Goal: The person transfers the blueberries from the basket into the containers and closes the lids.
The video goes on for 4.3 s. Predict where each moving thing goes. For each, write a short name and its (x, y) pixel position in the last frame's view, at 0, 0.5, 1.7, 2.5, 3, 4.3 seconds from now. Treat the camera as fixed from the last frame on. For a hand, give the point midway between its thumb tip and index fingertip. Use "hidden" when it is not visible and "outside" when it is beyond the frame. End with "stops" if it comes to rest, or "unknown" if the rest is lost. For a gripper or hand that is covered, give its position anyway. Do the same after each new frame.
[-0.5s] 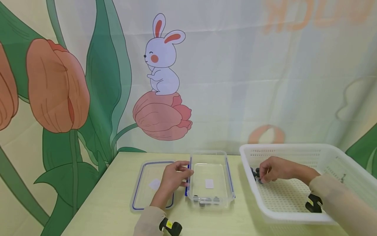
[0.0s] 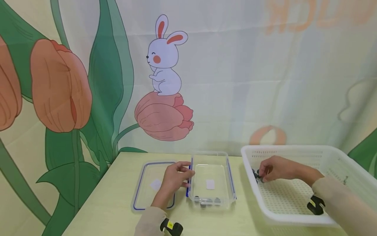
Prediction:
blueberry: (262, 180) (260, 154) (225, 166) (220, 188) (221, 194) (219, 191)
right hand: (256, 174) (254, 152) (223, 164) (216, 184) (218, 187) (245, 160)

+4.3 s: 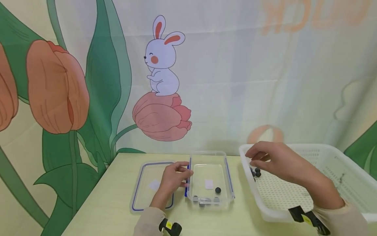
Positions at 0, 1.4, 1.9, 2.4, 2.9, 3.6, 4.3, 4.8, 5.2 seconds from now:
blueberry: (258, 174) (258, 174) (259, 174) (263, 177) (262, 157) (254, 153) (236, 167) (226, 180) (222, 190)
right hand: (243, 159) (253, 165) (254, 170) (258, 172) (254, 155) (248, 152) (232, 164) (221, 177) (218, 188)

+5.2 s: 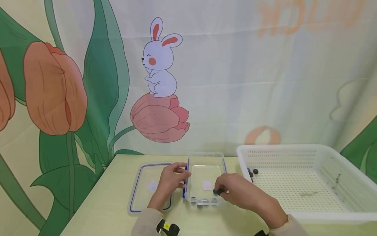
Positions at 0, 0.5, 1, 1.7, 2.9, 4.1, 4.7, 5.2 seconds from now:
blueberry: (220, 191) (221, 204) stops
blueberry: (256, 171) (256, 171) (256, 171) (256, 171) (256, 171) (261, 175) (257, 154) (258, 149)
right hand: (215, 189) (219, 188) (226, 176) (241, 159) (251, 164) (255, 171) (250, 152) (251, 147)

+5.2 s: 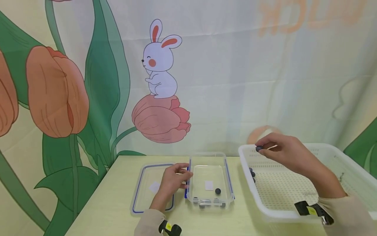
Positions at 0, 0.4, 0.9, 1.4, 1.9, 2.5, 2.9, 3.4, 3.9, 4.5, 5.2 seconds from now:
blueberry: (259, 149) (250, 155) (240, 163) (232, 171) (220, 184) (217, 193) (217, 195) (201, 195) stops
right hand: (252, 147) (244, 153) (236, 160) (228, 168) (217, 180) (213, 190) (213, 190) (218, 184) (235, 167) (250, 155) (248, 166)

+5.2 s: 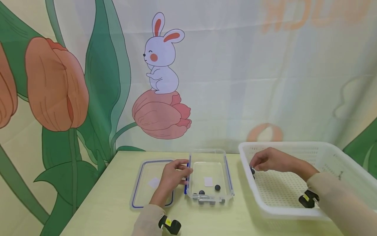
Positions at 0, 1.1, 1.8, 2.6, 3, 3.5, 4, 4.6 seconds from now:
blueberry: hidden (257, 181) (258, 154) (242, 155) (233, 163) (221, 179) (214, 191) (213, 194)
right hand: (248, 164) (251, 175) (251, 152) (237, 152) (229, 160) (216, 176) (210, 187) (216, 183)

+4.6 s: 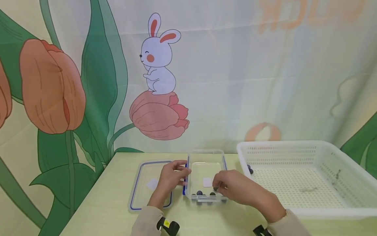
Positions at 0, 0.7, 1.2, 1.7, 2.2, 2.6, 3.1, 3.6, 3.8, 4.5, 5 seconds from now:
blueberry: (251, 171) (251, 171) (251, 171) (251, 171) (251, 171) (251, 171) (251, 172) (254, 174) (255, 166) (254, 148) (243, 156)
right hand: (214, 184) (233, 162) (240, 156) (245, 153) (248, 161) (247, 166) (247, 168) (247, 168) (248, 162) (248, 147) (238, 153)

